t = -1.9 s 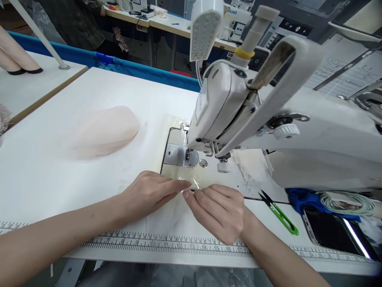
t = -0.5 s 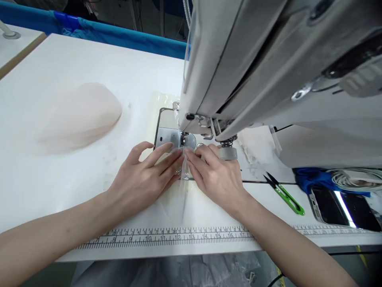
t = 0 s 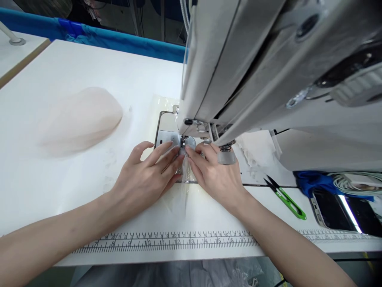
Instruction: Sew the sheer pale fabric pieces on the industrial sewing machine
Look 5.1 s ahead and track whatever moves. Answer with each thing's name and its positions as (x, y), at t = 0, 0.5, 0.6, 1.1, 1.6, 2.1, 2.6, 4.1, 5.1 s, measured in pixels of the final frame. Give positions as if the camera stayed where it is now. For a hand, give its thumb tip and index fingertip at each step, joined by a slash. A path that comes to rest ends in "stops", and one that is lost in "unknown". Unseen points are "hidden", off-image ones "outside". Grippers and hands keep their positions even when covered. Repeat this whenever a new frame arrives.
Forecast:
sheer pale fabric piece: (184, 171) (185, 171) (185, 172) (183, 170) (188, 176) (185, 172) (183, 172) (182, 160) (182, 152)
left hand: (179, 169)/(184, 155) (180, 168)/(186, 155) (179, 167)/(185, 154) (175, 179)/(176, 167) (176, 179)/(175, 171) (178, 172)/(175, 183) (166, 186)/(184, 176) (178, 163)/(185, 162) (173, 162)/(183, 154)
right hand: (193, 157)/(187, 150) (193, 156)/(188, 148) (193, 155)/(189, 146) (194, 175)/(190, 168) (193, 190)/(194, 182) (195, 170)/(191, 174) (198, 177)/(190, 183) (193, 164)/(187, 164) (194, 161)/(186, 160)

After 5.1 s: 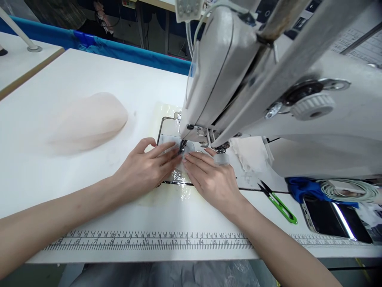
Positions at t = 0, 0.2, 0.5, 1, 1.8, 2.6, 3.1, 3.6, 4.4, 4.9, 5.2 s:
left hand: (174, 163)/(183, 157) (174, 163)/(183, 157) (174, 160)/(182, 155) (174, 157)/(183, 154) (175, 157)/(161, 157) (179, 169)/(186, 157) (180, 172)/(186, 157) (180, 171)/(185, 154) (171, 175)/(180, 165) stops
right hand: (193, 164)/(185, 163) (190, 165)/(184, 162) (190, 164)/(184, 161) (189, 162)/(184, 158) (204, 161)/(186, 154) (195, 162)/(187, 154) (195, 161)/(188, 151) (194, 162)/(188, 155) (195, 170)/(186, 170) (195, 169)/(186, 170) (193, 168)/(185, 166)

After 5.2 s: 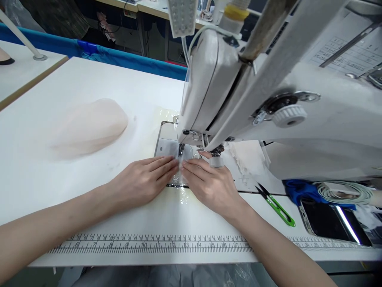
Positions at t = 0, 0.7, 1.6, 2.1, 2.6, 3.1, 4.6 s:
sheer pale fabric piece: (180, 163) (178, 161) (179, 157) (179, 157) (175, 175) (172, 192) (177, 194)
left hand: (168, 175)/(180, 167) (172, 178)/(178, 165) (175, 173)/(178, 156) (176, 164)/(175, 146) (169, 170)/(163, 159) (173, 169)/(179, 168) (172, 174)/(181, 179)
right hand: (191, 171)/(183, 169) (186, 173)/(180, 168) (185, 167)/(184, 158) (190, 166)/(186, 158) (193, 184)/(186, 200) (183, 181)/(175, 156) (183, 178)/(183, 181)

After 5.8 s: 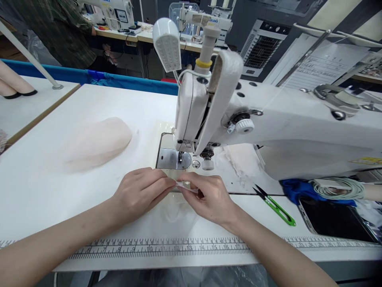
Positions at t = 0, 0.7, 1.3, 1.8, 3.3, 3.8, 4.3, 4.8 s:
sheer pale fabric piece: (178, 195) (175, 194) (176, 195) (176, 196) (176, 204) (180, 224) (181, 197) (183, 188)
left hand: (170, 183)/(173, 185) (170, 182)/(171, 186) (171, 184)/(171, 186) (169, 182)/(171, 187) (174, 186)/(181, 184) (179, 204)/(179, 208) (176, 183)/(178, 176) (176, 185)/(184, 177)
right hand: (184, 185)/(177, 183) (186, 186)/(180, 177) (187, 187)/(180, 180) (188, 186)/(179, 181) (186, 194)/(185, 198) (187, 208)/(188, 214) (186, 174)/(183, 176) (192, 171)/(185, 169)

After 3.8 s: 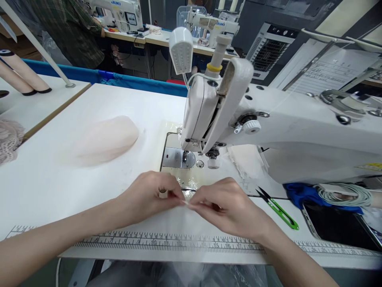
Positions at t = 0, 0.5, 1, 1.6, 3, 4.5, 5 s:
sheer pale fabric piece: (185, 219) (185, 195) (187, 186) (187, 178) (188, 178) (186, 175) (185, 167)
left hand: (184, 200)/(184, 204) (180, 182)/(182, 174) (181, 183)/(188, 175) (181, 178)/(186, 168) (181, 176)/(188, 171) (181, 187)/(187, 174) (182, 179)/(187, 164)
right hand: (192, 204)/(193, 210) (191, 173)/(187, 175) (197, 170)/(190, 168) (192, 168)/(188, 157) (194, 176)/(193, 174) (195, 177)/(190, 178) (195, 169)/(188, 163)

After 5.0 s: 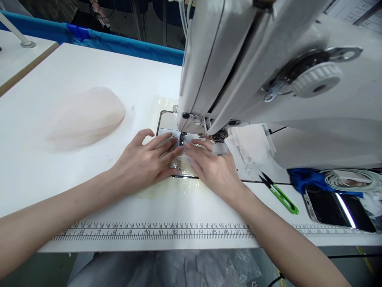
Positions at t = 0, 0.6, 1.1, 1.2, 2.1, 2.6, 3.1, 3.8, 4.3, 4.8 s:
sheer pale fabric piece: (183, 151) (182, 150) (183, 148) (182, 148) (185, 148) (175, 149) (181, 151) (179, 148) stops
left hand: (179, 165)/(184, 148) (179, 167)/(183, 155) (180, 166)/(182, 149) (180, 165)/(182, 149) (181, 172)/(183, 155) (160, 139)/(161, 133) (178, 167)/(179, 155) (182, 170)/(182, 152) (176, 165)/(183, 153) (176, 169)/(183, 156)
right hand: (194, 154)/(186, 147) (188, 159)/(185, 151) (188, 157)/(187, 147) (188, 156)/(187, 146) (205, 150)/(194, 144) (205, 160)/(184, 156) (202, 159)/(186, 156) (200, 160)/(184, 151) (198, 157)/(184, 153) (184, 163)/(182, 157)

